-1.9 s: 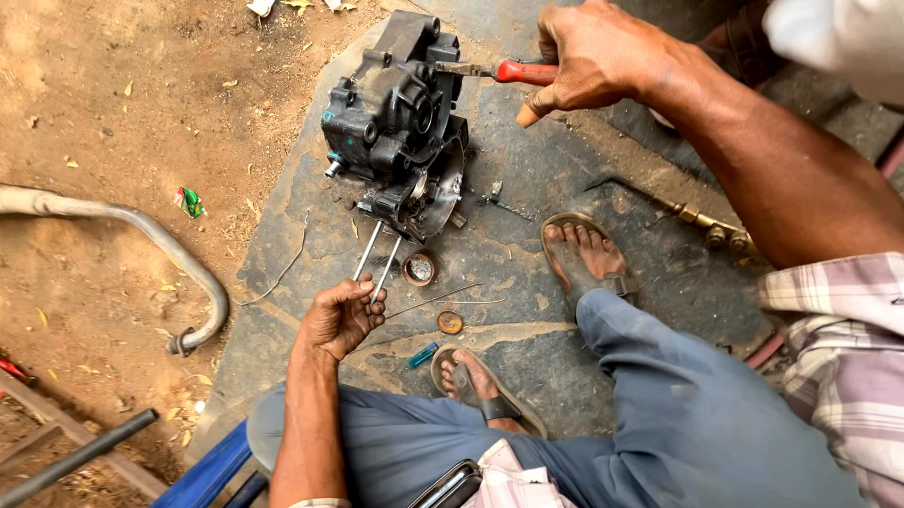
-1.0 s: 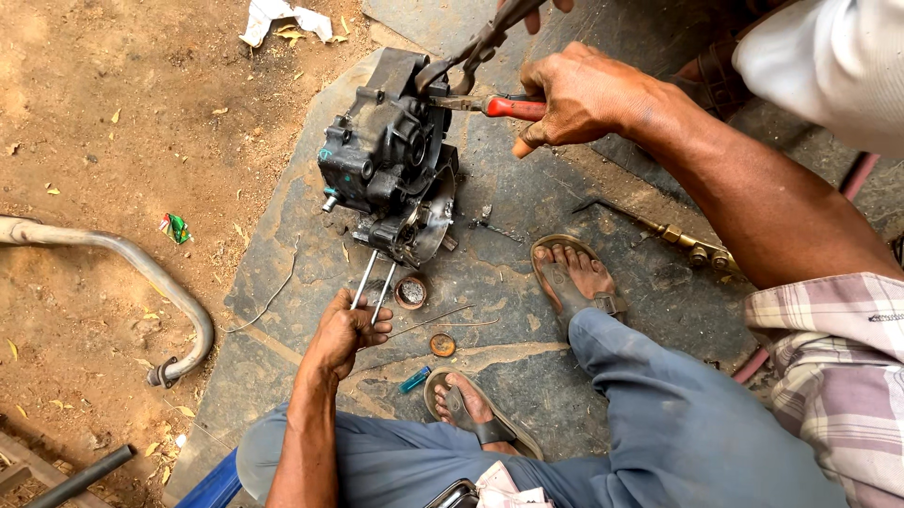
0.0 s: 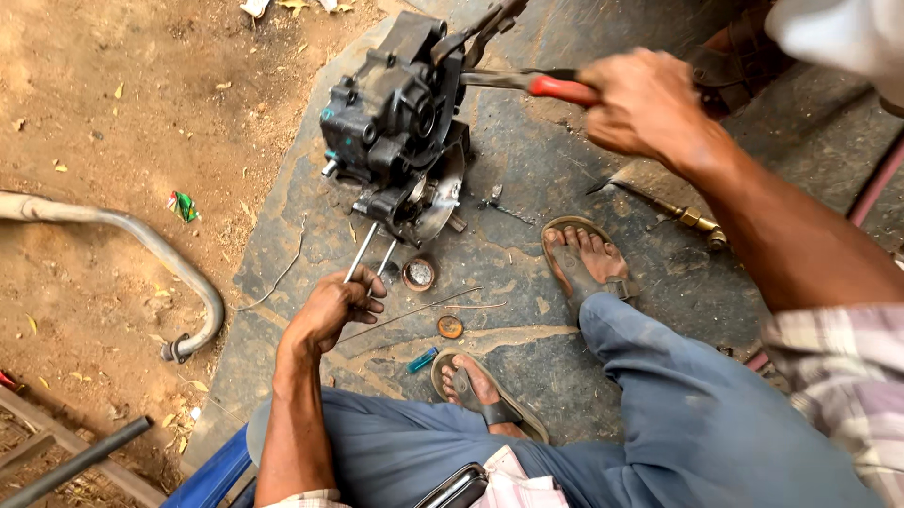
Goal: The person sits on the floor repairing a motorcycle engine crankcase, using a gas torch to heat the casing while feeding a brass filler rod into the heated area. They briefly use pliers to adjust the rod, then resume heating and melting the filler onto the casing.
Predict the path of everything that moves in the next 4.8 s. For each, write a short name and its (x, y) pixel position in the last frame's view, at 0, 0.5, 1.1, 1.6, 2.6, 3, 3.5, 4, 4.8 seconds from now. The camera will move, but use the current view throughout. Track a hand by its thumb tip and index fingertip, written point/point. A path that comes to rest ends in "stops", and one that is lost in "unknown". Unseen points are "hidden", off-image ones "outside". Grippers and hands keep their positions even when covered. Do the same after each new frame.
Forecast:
red-handled pliers: (534, 83) (653, 185) (637, 157) (641, 178) (630, 179) stops
brass gas torch: (689, 217) (689, 217) (689, 217) (742, 238) (861, 286) (677, 242) (586, 257) (575, 253) (636, 251)
long brass filler rod: (404, 313) (404, 313) (404, 313) (404, 313) (404, 313) (404, 313) (398, 321) (403, 324) (328, 414)
black engine crankcase: (400, 127) (398, 130) (400, 135) (412, 181) stops
left hand: (371, 297)/(383, 290) (370, 289)/(384, 290) (362, 282)/(376, 282) (357, 307)/(305, 299) (437, 343)/(438, 335) (380, 322)/(380, 312) (397, 307)/(398, 298) (405, 314)/(400, 306) (381, 362)/(359, 363)
right hand: (591, 84)/(581, 104) (692, 216)/(689, 207) (662, 188)/(682, 154) (634, 216)/(672, 198) (722, 317)/(743, 294) (721, 330)/(701, 299) (601, 298)/(626, 311) (589, 286)/(600, 294) (651, 303)/(675, 311)

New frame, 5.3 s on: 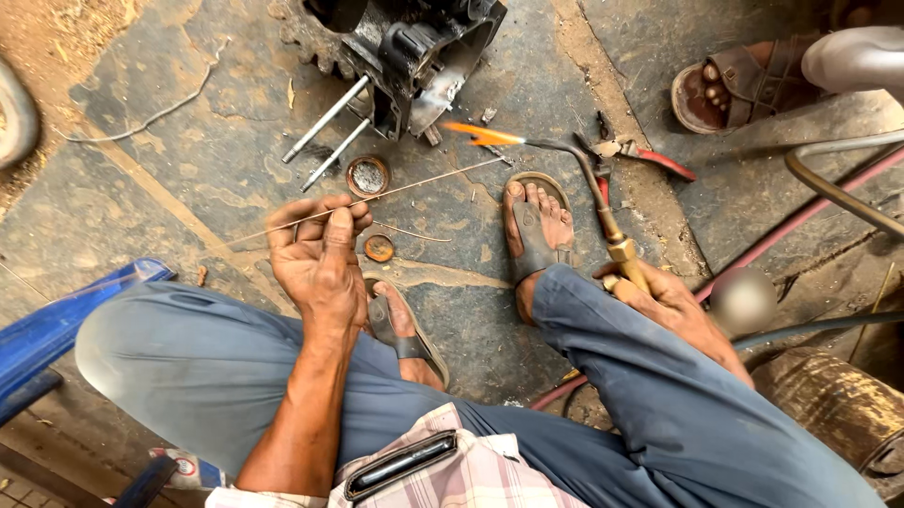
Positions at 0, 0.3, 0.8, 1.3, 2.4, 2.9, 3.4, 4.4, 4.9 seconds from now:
brass gas torch: (621, 250) (617, 252) (617, 258) (615, 257) (613, 257) (625, 252) (623, 251) (617, 239) (568, 175)
long brass filler rod: (290, 226) (300, 225) (300, 226) (297, 228) (294, 229) (228, 316) (224, 319) (216, 327) (319, 250)
left hand: (336, 213)/(312, 204) (341, 214)/(323, 206) (344, 215)/(324, 208) (346, 215)/(326, 208) (347, 214)/(329, 208) (339, 221)/(330, 218) (321, 221)/(320, 214) (311, 248)/(302, 240) (382, 187)/(354, 187)
right hand: (619, 294)/(610, 295) (614, 290)/(601, 283) (611, 294)/(608, 296) (613, 296)/(608, 294) (611, 296)/(606, 295) (619, 291)/(613, 292) (616, 290)/(608, 290) (611, 278)/(614, 279) (567, 213)/(580, 212)

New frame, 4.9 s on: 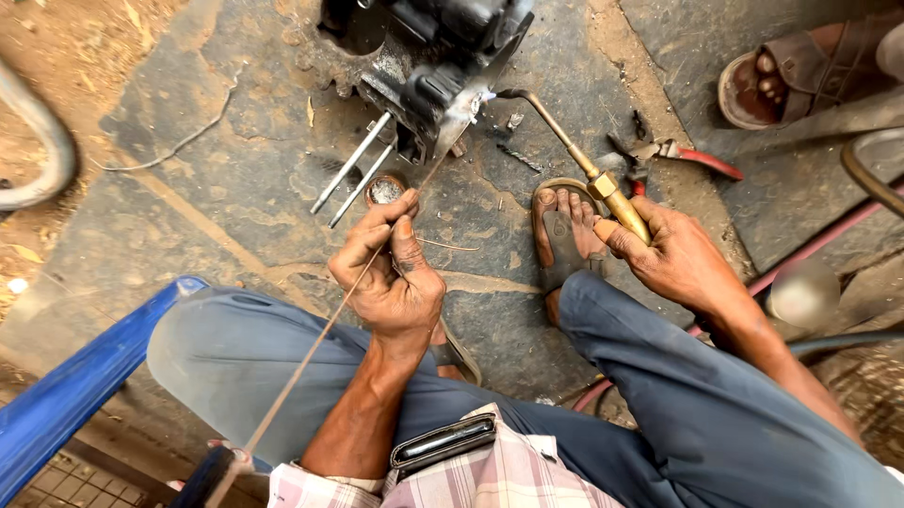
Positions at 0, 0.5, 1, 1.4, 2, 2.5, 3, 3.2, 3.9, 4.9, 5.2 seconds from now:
long brass filler rod: (350, 292) (394, 285) (403, 284) (386, 294) (376, 286) (369, 292) (374, 296) (372, 296) (369, 291) stops
left hand: (409, 223)/(381, 228) (438, 220)/(414, 222) (440, 223)/(417, 226) (432, 218)/(411, 223) stops
right hand: (602, 228)/(615, 223) (609, 241)/(637, 239) (612, 240)/(647, 252) (595, 236)/(638, 249) (598, 243)/(626, 240) (601, 219)/(622, 222) (603, 218)/(630, 223) (603, 218)/(632, 225) (603, 218)/(626, 226) (600, 220)/(619, 223) (601, 219)/(618, 223)

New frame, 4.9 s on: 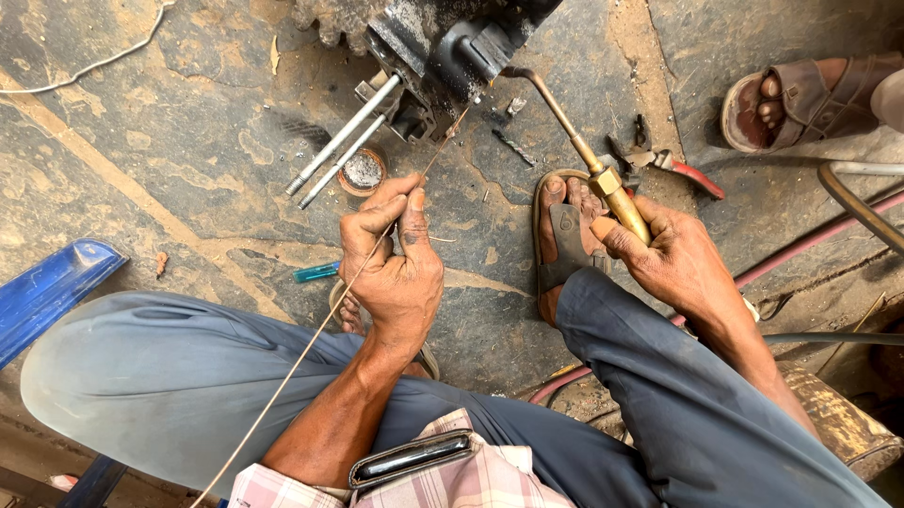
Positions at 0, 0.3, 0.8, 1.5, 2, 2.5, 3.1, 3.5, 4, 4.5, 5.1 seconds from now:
long brass filler rod: (347, 289) (350, 286) (348, 280) (346, 279) (346, 278) (346, 277) stops

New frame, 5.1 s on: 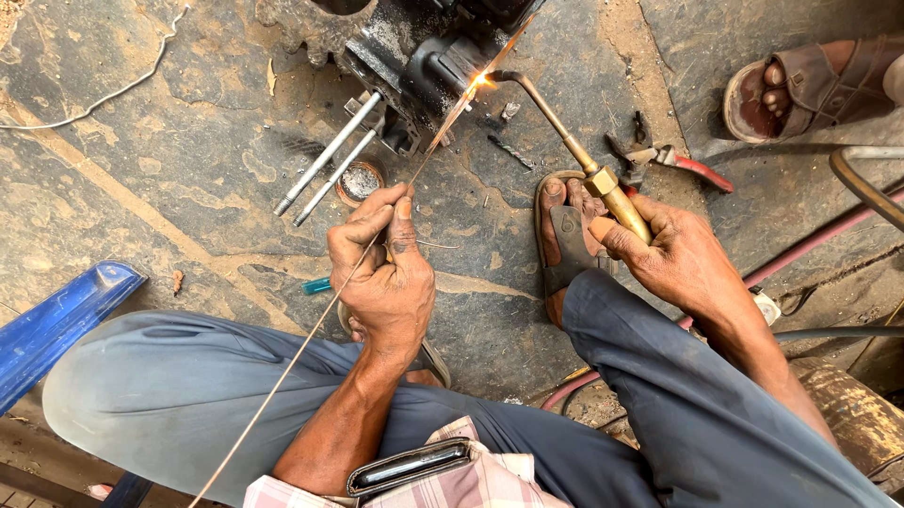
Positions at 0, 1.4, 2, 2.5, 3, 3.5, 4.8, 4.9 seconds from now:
right hand: (596, 229)/(605, 222) (594, 231)/(606, 236) (598, 231)/(606, 234) (600, 232)/(601, 229) (596, 235)/(607, 242) stops

